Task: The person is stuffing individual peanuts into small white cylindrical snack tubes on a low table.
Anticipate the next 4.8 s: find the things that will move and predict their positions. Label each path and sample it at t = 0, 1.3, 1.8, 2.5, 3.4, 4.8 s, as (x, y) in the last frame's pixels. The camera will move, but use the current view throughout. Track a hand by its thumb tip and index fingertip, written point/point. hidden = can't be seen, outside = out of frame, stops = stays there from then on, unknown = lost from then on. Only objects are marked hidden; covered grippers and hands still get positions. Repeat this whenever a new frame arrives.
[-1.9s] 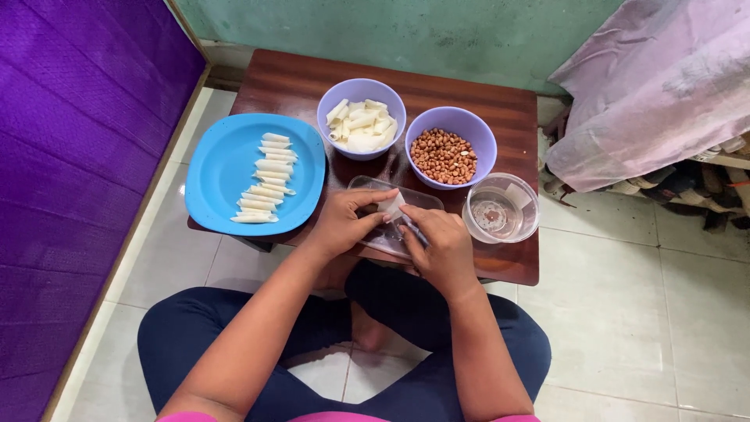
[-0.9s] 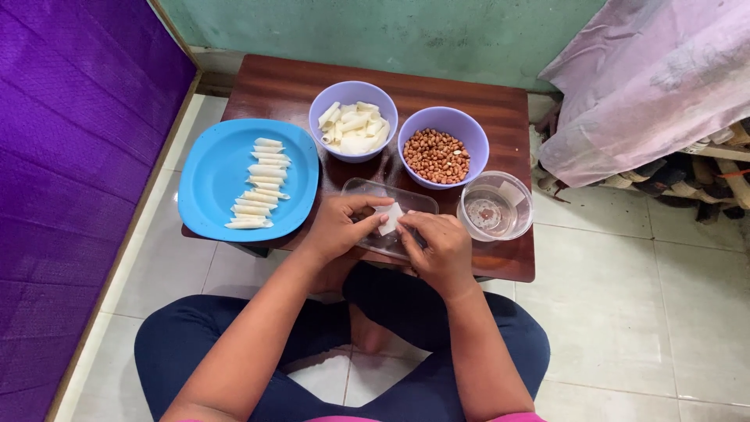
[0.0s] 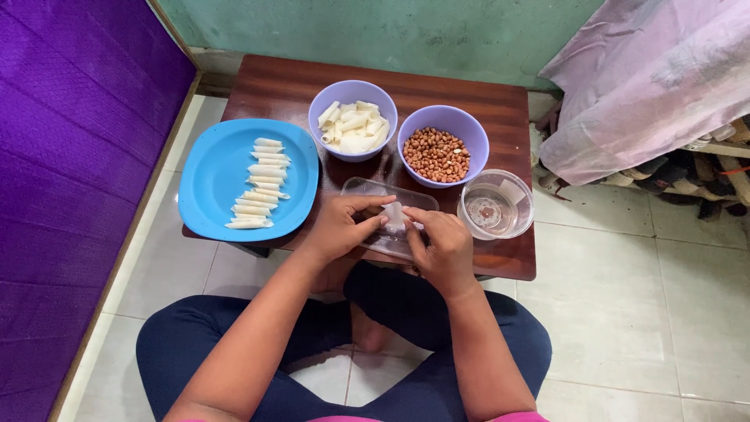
left hand: (384, 223)/(393, 200) (384, 225)/(390, 210) (391, 229)/(395, 215) (389, 233)/(391, 230) stops
right hand: (406, 219)/(403, 211) (408, 220)/(404, 224) (401, 227)/(399, 228) (400, 234)/(405, 236) stops

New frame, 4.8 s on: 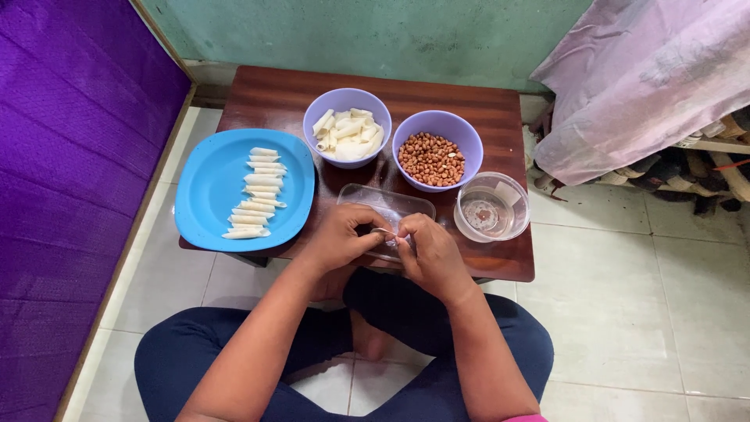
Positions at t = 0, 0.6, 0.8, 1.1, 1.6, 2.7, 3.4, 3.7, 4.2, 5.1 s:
small translucent white wrapper sheet: (388, 233) (388, 234) (388, 234) (388, 234) (388, 233) (381, 225) (387, 226) (389, 224) (393, 211) (394, 226)
left hand: (387, 239)/(389, 237) (386, 239)/(388, 237) (386, 239)/(388, 237) (386, 240)/(389, 237) (384, 240)/(389, 237) (388, 230)/(388, 227) (386, 232)/(388, 226) (390, 236)/(389, 204) (387, 217)/(376, 208) (371, 237)/(387, 207)
right hand: (395, 238)/(402, 238) (396, 238)/(400, 239) (396, 237)/(399, 238) (396, 237)/(399, 239) (398, 238)/(399, 240) (405, 230)/(411, 230) (395, 232)/(398, 214) (400, 230)/(397, 230) (406, 227)/(396, 217) (405, 228)/(406, 228)

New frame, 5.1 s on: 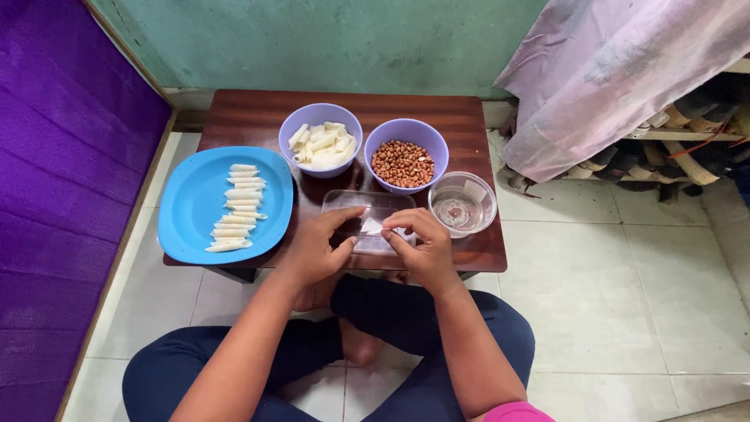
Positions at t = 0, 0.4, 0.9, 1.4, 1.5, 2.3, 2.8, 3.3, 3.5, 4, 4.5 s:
left hand: (352, 241)/(365, 211) (366, 251)/(366, 228) (355, 244)/(355, 235) (353, 239)/(353, 229) (353, 238)/(353, 226) (357, 229)/(357, 212) (356, 233)/(358, 216) (355, 235)/(356, 220) (356, 235)/(356, 221) (360, 235)/(359, 216) (364, 238)/(363, 212)
right hand: (382, 229)/(383, 229) (375, 234)/(375, 229) (376, 239)/(376, 234) (382, 232)/(380, 219) (382, 230)/(382, 217) (377, 226)/(380, 205) (374, 234)/(372, 219) (376, 233)/(375, 218) (377, 233)/(377, 219) (377, 232)/(377, 219) (376, 234)/(379, 213)

